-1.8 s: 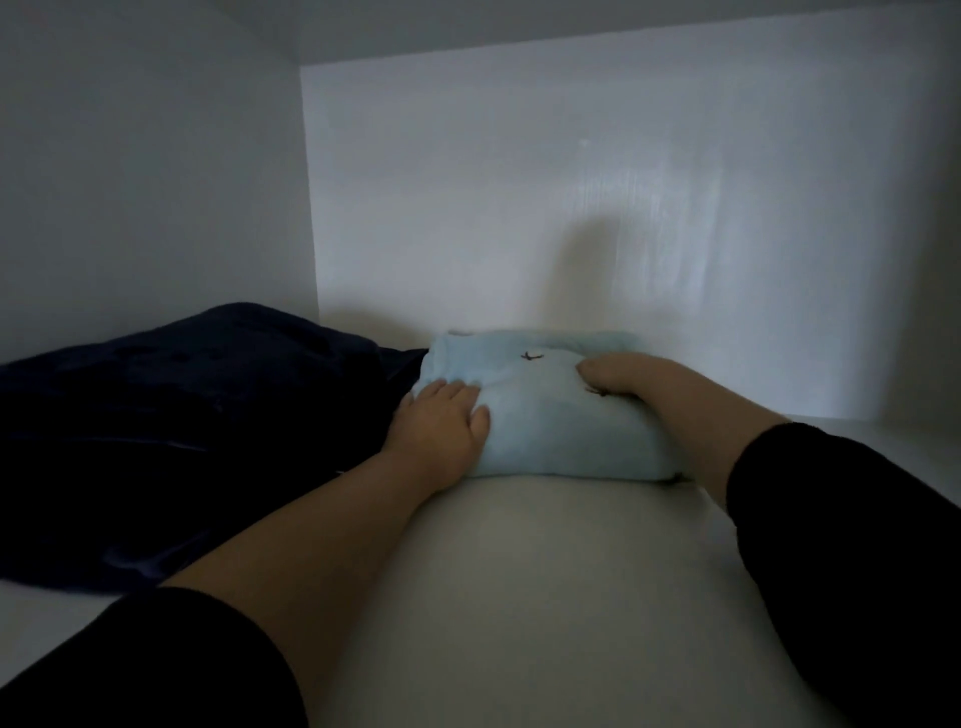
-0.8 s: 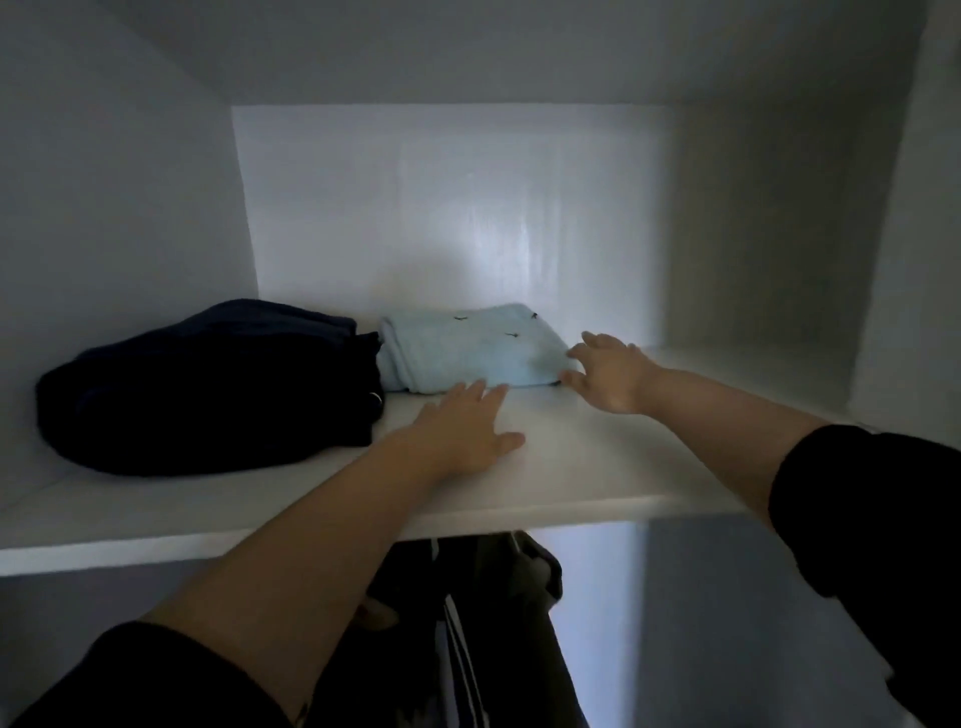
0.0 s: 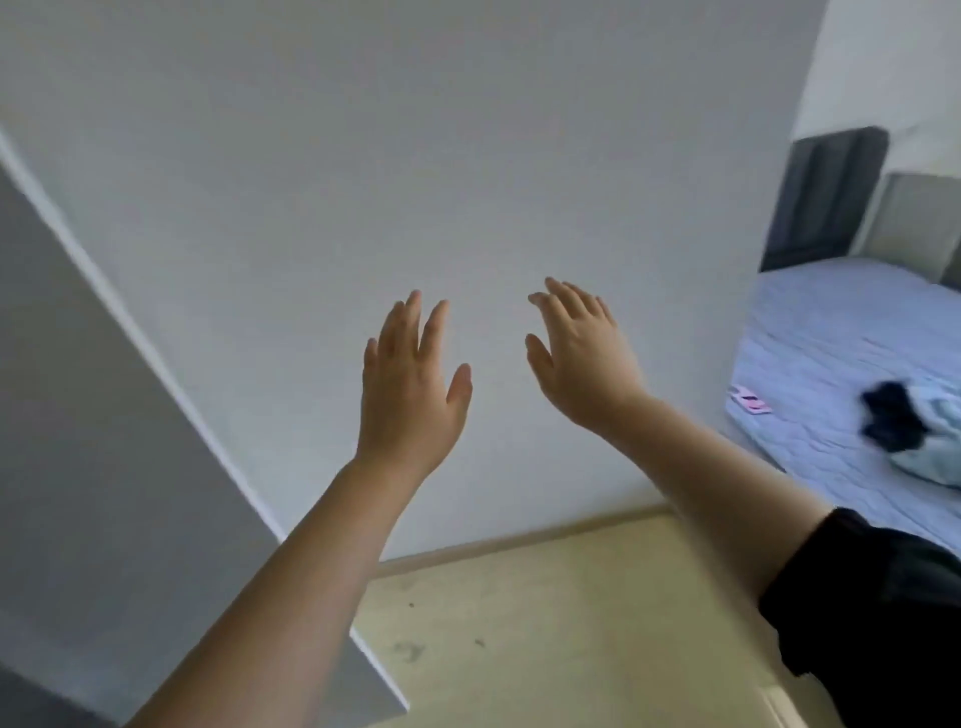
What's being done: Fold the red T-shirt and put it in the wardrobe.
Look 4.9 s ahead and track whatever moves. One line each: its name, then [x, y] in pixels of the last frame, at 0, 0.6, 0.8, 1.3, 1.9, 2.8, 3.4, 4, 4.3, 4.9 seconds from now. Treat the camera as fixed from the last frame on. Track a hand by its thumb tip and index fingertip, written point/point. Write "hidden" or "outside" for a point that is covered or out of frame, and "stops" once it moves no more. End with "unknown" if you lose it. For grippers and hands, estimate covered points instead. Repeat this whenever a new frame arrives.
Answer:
left hand: [460, 361]/[436, 305] outside outside outside outside outside outside outside outside outside
right hand: [532, 332]/[538, 293] outside outside outside outside outside outside outside outside outside

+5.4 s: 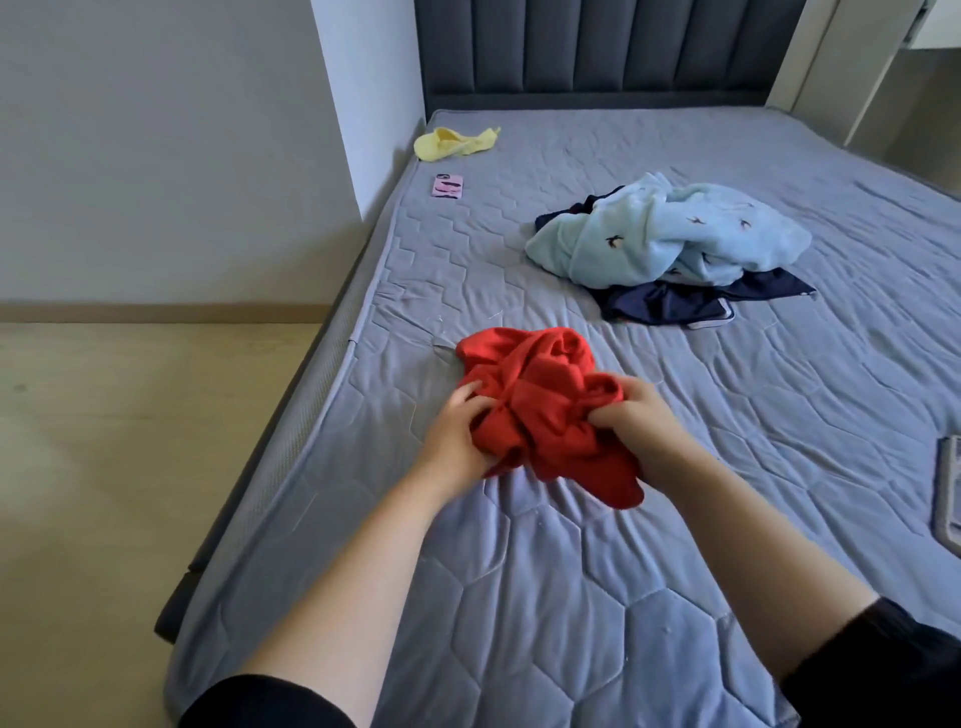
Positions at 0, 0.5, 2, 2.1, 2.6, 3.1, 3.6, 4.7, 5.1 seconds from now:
red polo T-shirt: [548, 405] [537, 418] [561, 434] [562, 431] [559, 414] [563, 416] [559, 375] [583, 118] [567, 339]
left hand: [507, 446]/[502, 403] [417, 382]/[422, 393] [504, 466]/[521, 396] [505, 458]/[524, 386] [514, 434]/[526, 361] [479, 377]/[476, 361] [496, 250]/[490, 241] outside outside
right hand: [582, 427]/[566, 395] [582, 393]/[603, 350] [597, 429]/[550, 367] [594, 426]/[551, 375] [582, 357]/[568, 348] [605, 397]/[610, 395] [585, 281]/[585, 302] outside outside

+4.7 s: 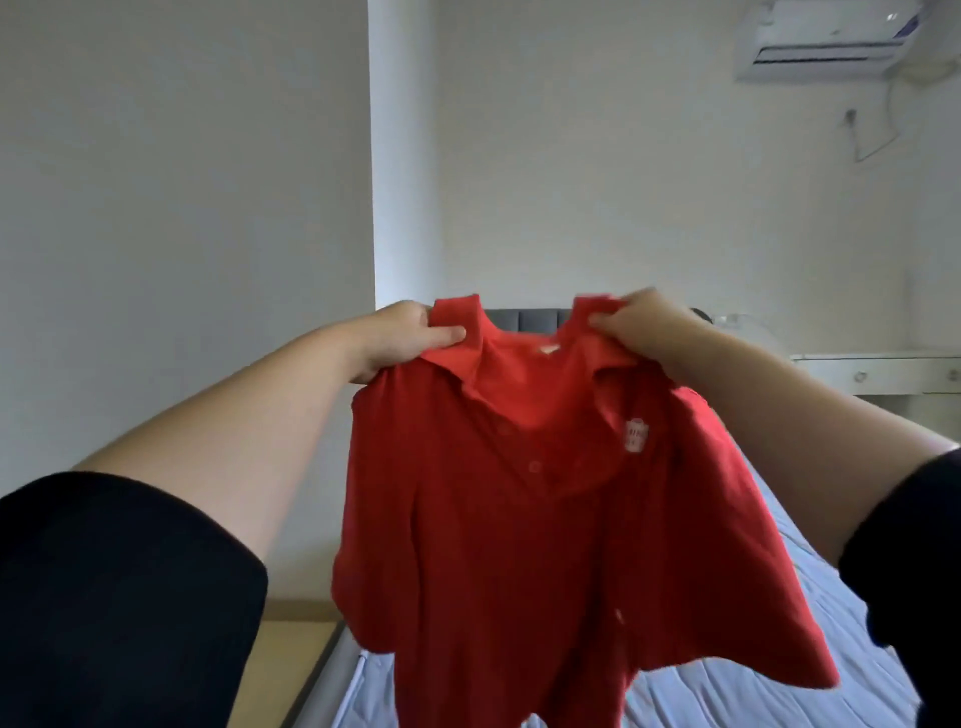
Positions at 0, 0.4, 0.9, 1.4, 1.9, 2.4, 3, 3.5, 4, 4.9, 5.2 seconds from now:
red polo T-shirt: [533, 540] [544, 676] outside outside outside outside outside outside outside outside outside
left hand: [467, 338]/[465, 346] [450, 452]/[437, 445] [512, 646]/[485, 577] outside outside outside outside outside outside outside outside
right hand: [589, 311]/[592, 320] [618, 446]/[621, 451] [545, 623]/[570, 567] outside outside [706, 720]/outside outside outside outside [754, 714]/[735, 721] [724, 697]/[743, 727]

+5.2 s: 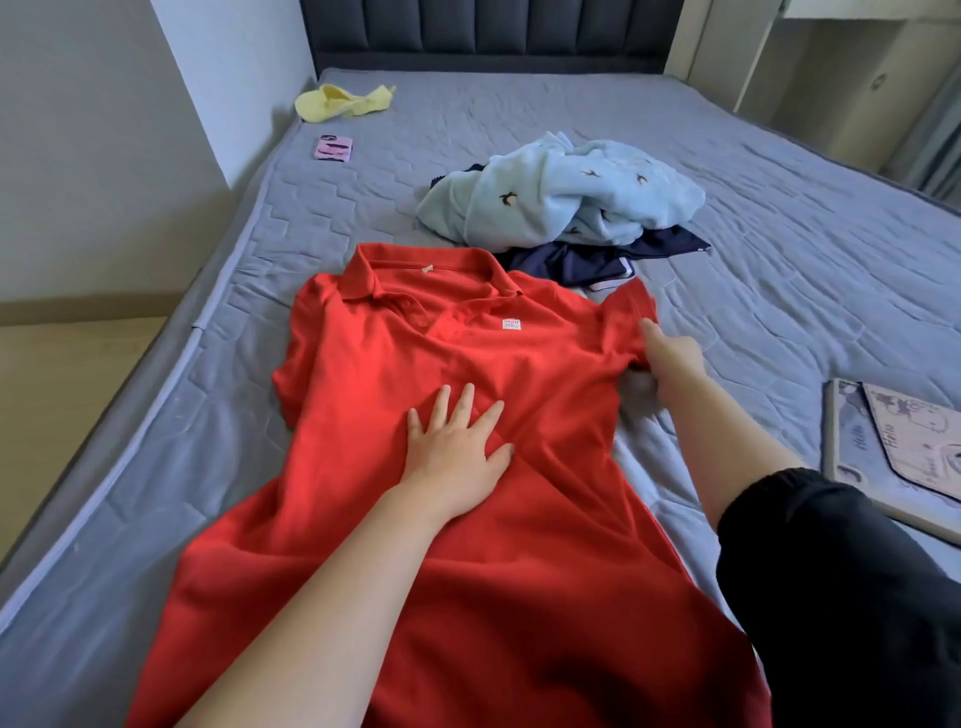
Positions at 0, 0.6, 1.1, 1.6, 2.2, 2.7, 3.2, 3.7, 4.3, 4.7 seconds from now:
red polo T-shirt: [458, 450] [459, 466] [472, 471] [462, 466] [463, 463] [463, 463] [462, 421] [450, 429] [443, 474] [442, 483]
left hand: [509, 440]/[499, 393] [537, 462]/[540, 417] [595, 499]/[596, 447] [602, 526]/[601, 464] [568, 508]/[561, 451] [267, 387]/[286, 380] [307, 389]/[303, 389] [234, 384]/[239, 394] [230, 517]/[243, 535] outside/[205, 721]
right hand: [643, 322]/[652, 347] [648, 408]/[655, 421] [719, 455]/[718, 475] [790, 640]/[810, 656] [656, 449]/[644, 422] [410, 418]/[422, 373] [355, 384]/[366, 358] [346, 410]/[360, 367] [319, 467]/[322, 482] [301, 501]/[302, 520]

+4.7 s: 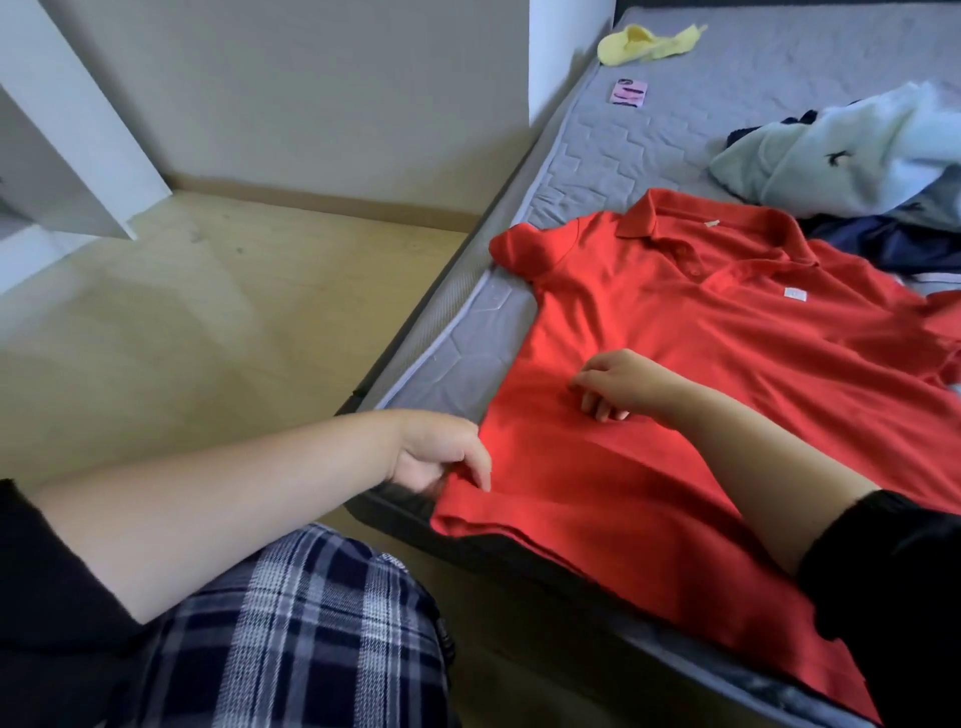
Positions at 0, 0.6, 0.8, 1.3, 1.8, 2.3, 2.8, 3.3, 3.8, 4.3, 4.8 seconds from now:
red polo T-shirt: [706, 405] [693, 417] [693, 417] [678, 393] [685, 375] [687, 385] [694, 380] [699, 385] [687, 388] stops
left hand: [484, 494]/[505, 487] [592, 379]/[594, 340] [605, 351]/[592, 318] [535, 254]/[536, 255] [595, 266]/[610, 250] [580, 289]/[569, 348] [557, 281]/[571, 294] [573, 305]/[575, 297] [576, 307]/[585, 304] [532, 305]/[541, 321] [582, 278]/[562, 300]
right hand: [575, 381]/[572, 395] [678, 382]/[693, 350] [657, 347]/[678, 312] [632, 337]/[656, 316] [660, 315]/[656, 317] [667, 296]/[656, 301] [630, 313]/[628, 314] [650, 297]/[658, 297] [658, 301]/[666, 307] [666, 304]/[684, 331] [652, 242]/[652, 261]

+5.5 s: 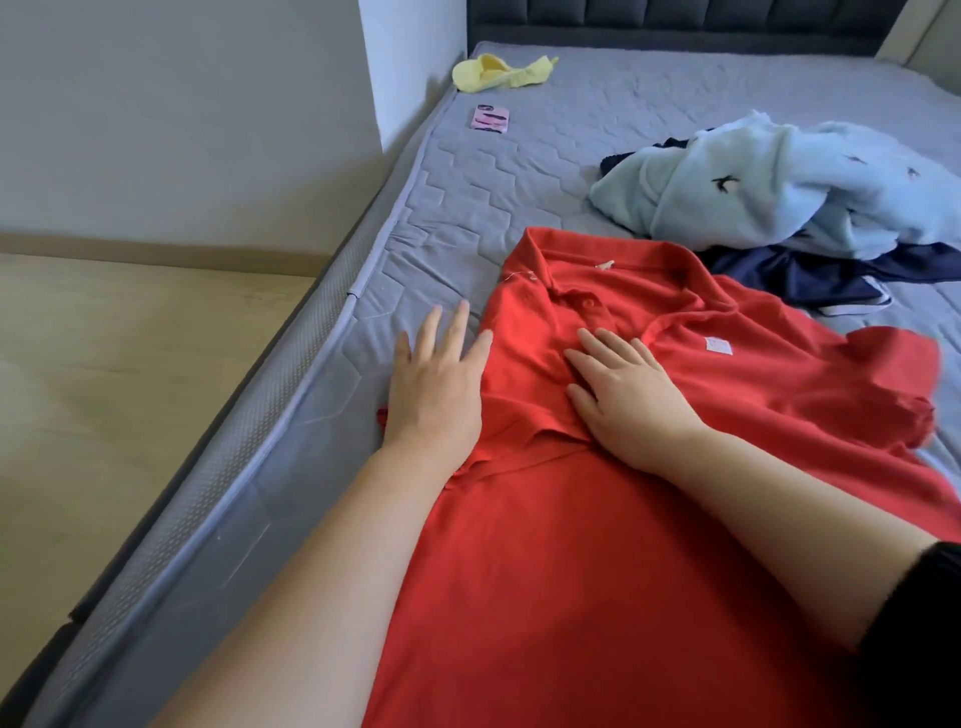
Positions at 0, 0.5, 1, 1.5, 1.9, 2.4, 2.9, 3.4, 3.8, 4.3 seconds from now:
red polo T-shirt: [623, 495] [621, 507] [603, 499] [630, 501] [615, 500] [616, 499] [611, 494] [611, 494] [604, 480] [625, 481]
left hand: [473, 371]/[483, 325] [714, 444]/[697, 374] [718, 465]/[717, 407] [636, 398]/[645, 364] [665, 381]/[645, 370] [650, 399]/[644, 372] [705, 452]/[694, 392] [567, 339]/[558, 296] [515, 294]/[474, 269] [506, 289]/[511, 274]
right hand: [569, 381]/[564, 343] [892, 363]/[903, 346] [942, 382]/[943, 392] [786, 378]/[789, 392] [800, 460]/[774, 394] [863, 442]/[831, 450] [774, 378]/[754, 346] [705, 349]/[711, 309] [709, 300]/[709, 314] [773, 314]/[777, 287]

